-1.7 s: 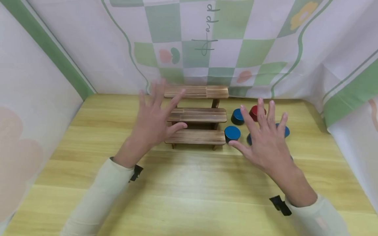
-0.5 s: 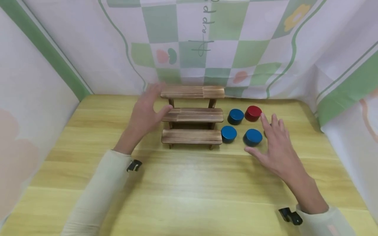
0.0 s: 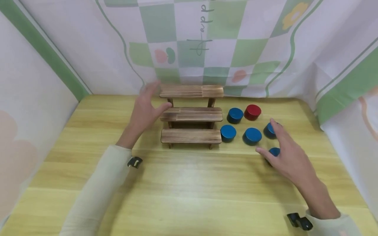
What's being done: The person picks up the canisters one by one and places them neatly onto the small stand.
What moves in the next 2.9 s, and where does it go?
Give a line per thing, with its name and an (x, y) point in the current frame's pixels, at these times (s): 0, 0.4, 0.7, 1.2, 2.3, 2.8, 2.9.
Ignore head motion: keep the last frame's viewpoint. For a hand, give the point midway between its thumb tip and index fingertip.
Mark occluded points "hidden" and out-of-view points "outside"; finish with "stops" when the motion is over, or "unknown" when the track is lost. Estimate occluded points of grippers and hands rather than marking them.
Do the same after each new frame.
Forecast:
right hand: (272, 134) (279, 137) (284, 144) (287, 153) (282, 158) (280, 153) (279, 151)

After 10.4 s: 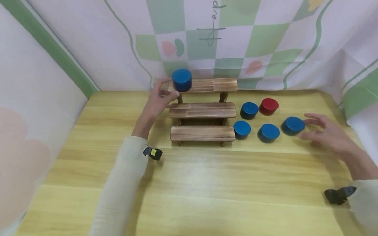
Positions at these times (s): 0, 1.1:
blue round canister: (293, 126) (289, 118)
right hand: (310, 124) (296, 118)

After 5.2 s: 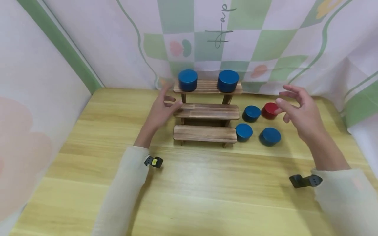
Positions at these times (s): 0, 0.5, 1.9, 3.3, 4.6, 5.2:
blue round canister: (270, 136) (270, 136) (270, 136) (269, 137) (264, 120) (243, 114)
left hand: (186, 92) (187, 99) (188, 109) stops
right hand: (287, 93) (297, 109) (290, 137) (275, 136) (274, 119) (251, 113)

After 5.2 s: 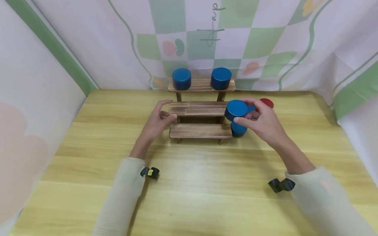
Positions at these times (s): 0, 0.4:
blue round canister: (236, 110) (225, 107)
right hand: (245, 109) (234, 105)

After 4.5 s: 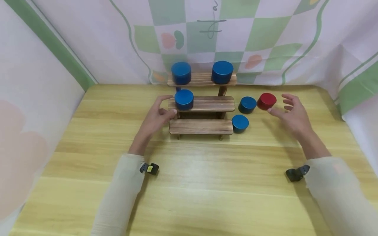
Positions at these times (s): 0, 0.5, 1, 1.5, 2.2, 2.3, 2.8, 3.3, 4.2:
red round canister: (266, 101) (266, 101) (265, 101) (265, 102) (266, 104) (266, 103) (264, 93) (255, 91) (227, 98)
right hand: (284, 100) (277, 99) (271, 97) (271, 99) (273, 102) (272, 100) (272, 89) (263, 89) (236, 96)

